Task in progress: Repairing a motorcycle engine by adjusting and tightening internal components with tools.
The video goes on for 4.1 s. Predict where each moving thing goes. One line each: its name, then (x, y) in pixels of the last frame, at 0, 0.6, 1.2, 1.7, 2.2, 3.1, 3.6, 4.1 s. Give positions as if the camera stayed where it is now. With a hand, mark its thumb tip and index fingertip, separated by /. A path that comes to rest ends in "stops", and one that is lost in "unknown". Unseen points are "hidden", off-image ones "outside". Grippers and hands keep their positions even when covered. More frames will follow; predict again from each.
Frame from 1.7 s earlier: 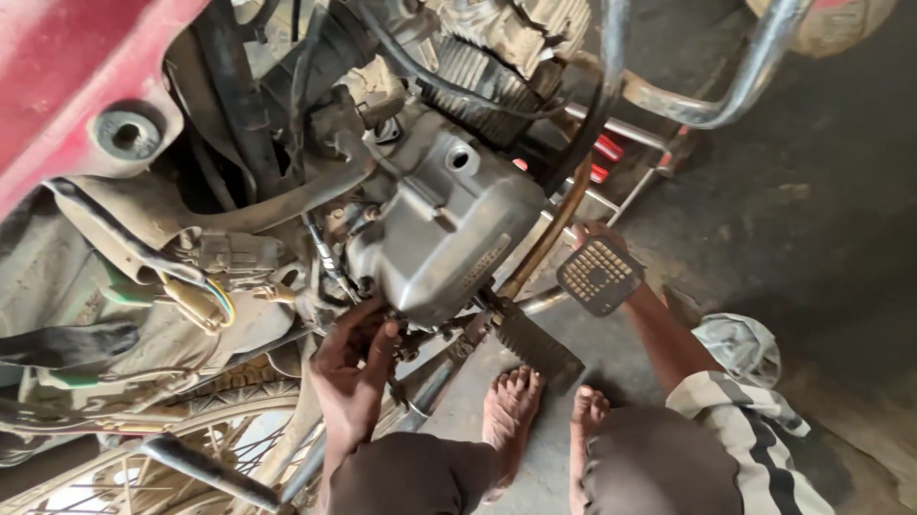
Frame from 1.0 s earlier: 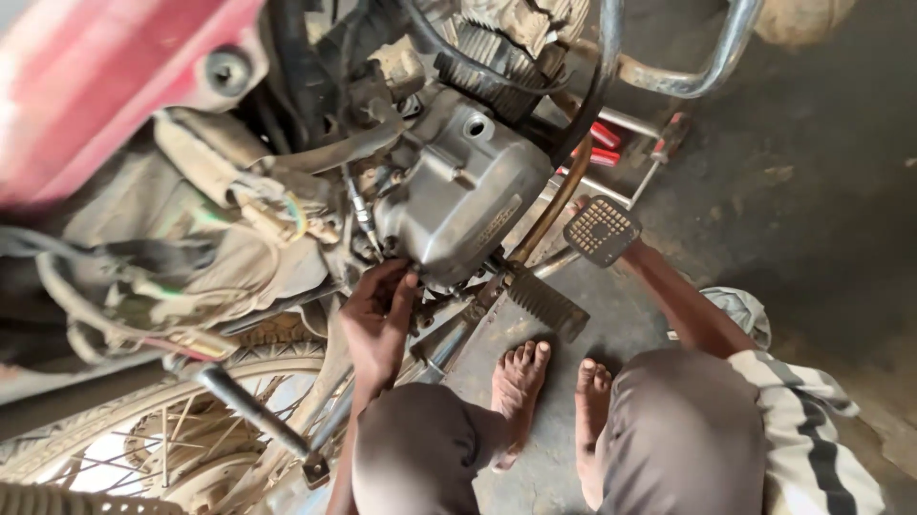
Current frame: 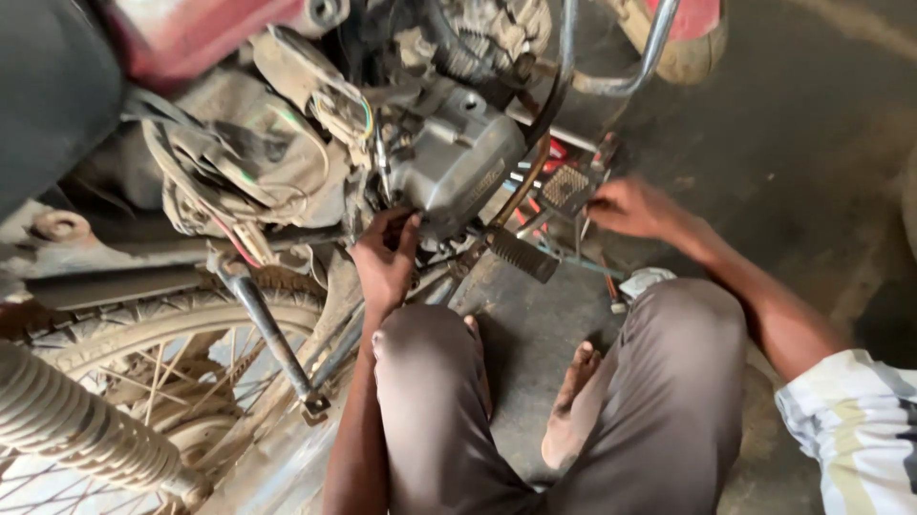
T-handle socket wrench with teal grip: (562, 252) (580, 256) (587, 244) (701, 169) (776, 176) (551, 261) (562, 263) (552, 257)
left hand: (413, 221)/(407, 213) (412, 206)/(405, 200) (408, 204)/(407, 197) (405, 214)/(405, 206) (486, 197)/(513, 206) (517, 228)/(531, 217) (506, 221)/(510, 212) (494, 217)/(499, 202)
right hand: (587, 226)/(584, 216) (587, 287)/(605, 254) (592, 266)/(602, 271) (693, 186)/(711, 198) (760, 190)/(750, 224) (549, 277)/(546, 269) (579, 295)/(568, 247) (613, 286)/(575, 270)

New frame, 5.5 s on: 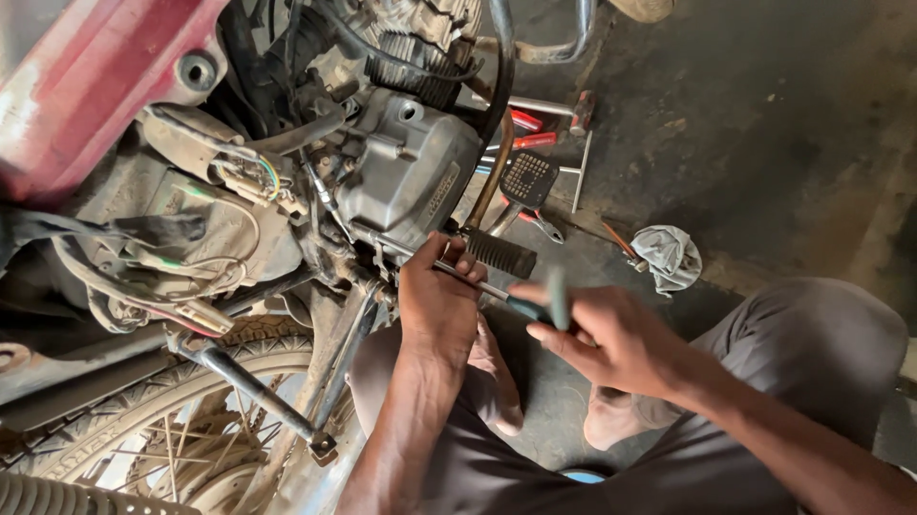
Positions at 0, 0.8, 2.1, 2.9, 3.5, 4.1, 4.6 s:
T-handle socket wrench with teal grip: (499, 293) (499, 291) (499, 309) (501, 307) (507, 310) (496, 300) (497, 308)
right hand: (541, 333)/(521, 294) (614, 308)/(608, 321) (609, 291)/(642, 253) (588, 367)/(556, 329) (595, 322)/(586, 268) (540, 460)/(505, 464) (602, 317)/(587, 301)

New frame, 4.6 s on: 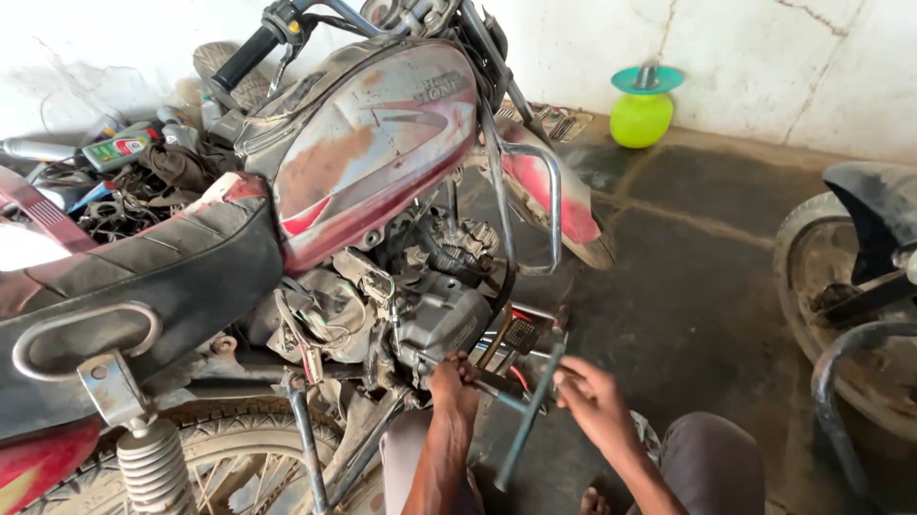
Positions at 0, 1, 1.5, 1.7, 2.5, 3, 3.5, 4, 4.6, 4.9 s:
left hand: (454, 360)/(454, 356) (451, 355)/(452, 353) (458, 355)/(459, 354) (456, 357)/(458, 354) (466, 356)/(464, 351) (462, 353)/(462, 346) (461, 349)/(461, 343) (457, 341)/(460, 342) (453, 336)/(455, 343) (448, 340)/(453, 344)
right hand: (560, 377)/(552, 370) (526, 466)/(514, 466) (521, 379)/(506, 367) (508, 471)/(489, 470) (541, 381)/(525, 364) (558, 371)/(543, 344) (538, 367)/(523, 347) (560, 352)/(549, 337) (518, 394)/(512, 379) (570, 388)/(574, 352)

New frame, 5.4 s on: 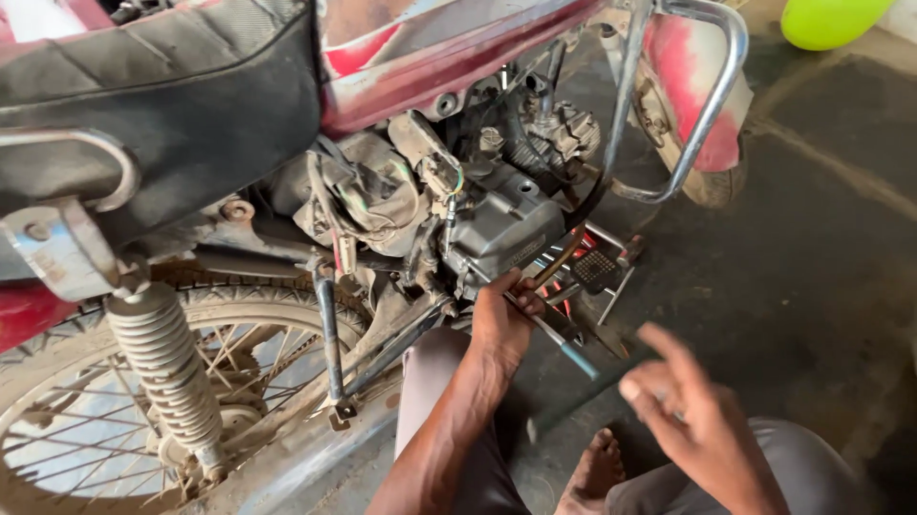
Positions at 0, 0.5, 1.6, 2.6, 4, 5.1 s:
T-handle socket wrench with teal grip: (560, 342) (558, 345) (583, 315) (613, 290) (618, 277) (634, 259)
left hand: (514, 271)/(515, 276) (515, 271)/(518, 277) (554, 259)/(572, 265) (586, 273)/(609, 277) (745, 236)/(729, 262) (711, 276)/(676, 312)
right hand: (628, 387)/(651, 332) (766, 347)/(768, 335) (632, 364)/(620, 340) (678, 323)/(661, 297) (668, 314)/(655, 306) (676, 311)/(681, 287)

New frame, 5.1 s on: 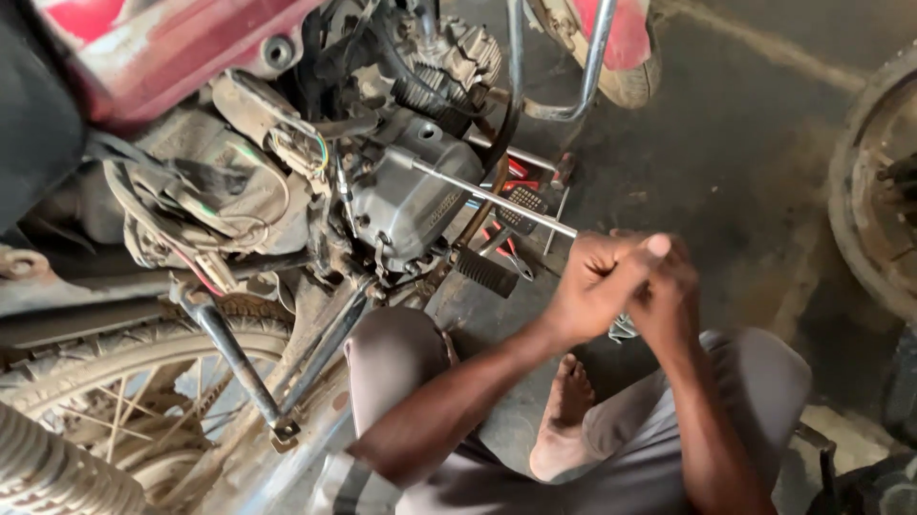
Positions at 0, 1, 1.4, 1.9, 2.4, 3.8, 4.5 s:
T-handle socket wrench with teal grip: (565, 230) (555, 237) (545, 238) stops
left hand: (652, 245)/(621, 289) (594, 277)/(600, 231) (581, 265)/(593, 228) (588, 267)/(587, 227) (604, 269)/(597, 229) (586, 262)/(601, 208) (591, 269)/(599, 227)
right hand: (621, 274)/(621, 247) (616, 314)/(605, 298) (649, 307)/(636, 297) (639, 304)/(633, 267) (636, 289)/(657, 241) (685, 281)/(681, 265) (635, 300)/(641, 254)

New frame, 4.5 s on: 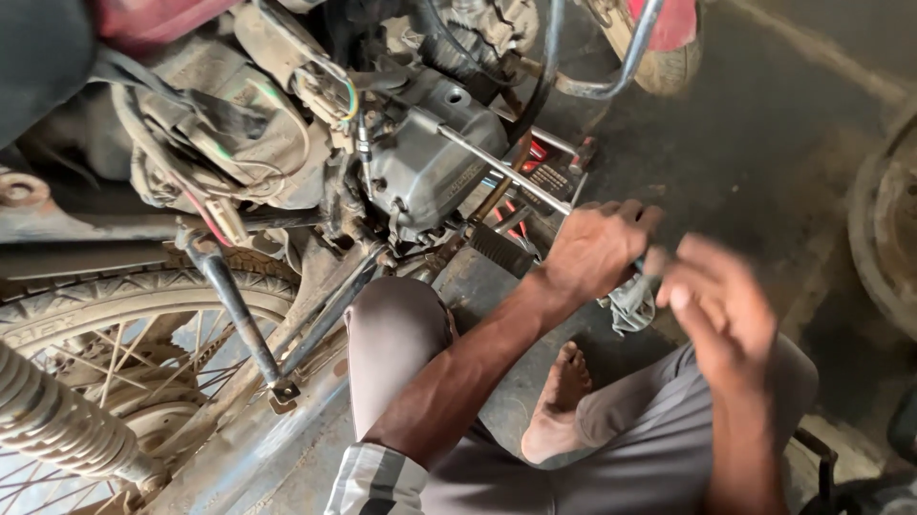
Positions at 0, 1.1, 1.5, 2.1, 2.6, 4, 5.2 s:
T-handle socket wrench with teal grip: (590, 223) (581, 224) (587, 222) (612, 224) (615, 188) (608, 184) (616, 185)
left hand: (635, 258)/(653, 215) (636, 265)/(650, 224) (630, 249)/(648, 221) (671, 266)/(676, 228) (658, 217)/(664, 194) (761, 125)/(747, 158) (658, 176)/(628, 180)
right hand: (685, 295)/(699, 248) (667, 297)/(715, 239) (698, 272)/(699, 264) (642, 339)/(636, 284) (637, 256)/(622, 243) (609, 262)/(616, 246) (695, 198)/(677, 163)

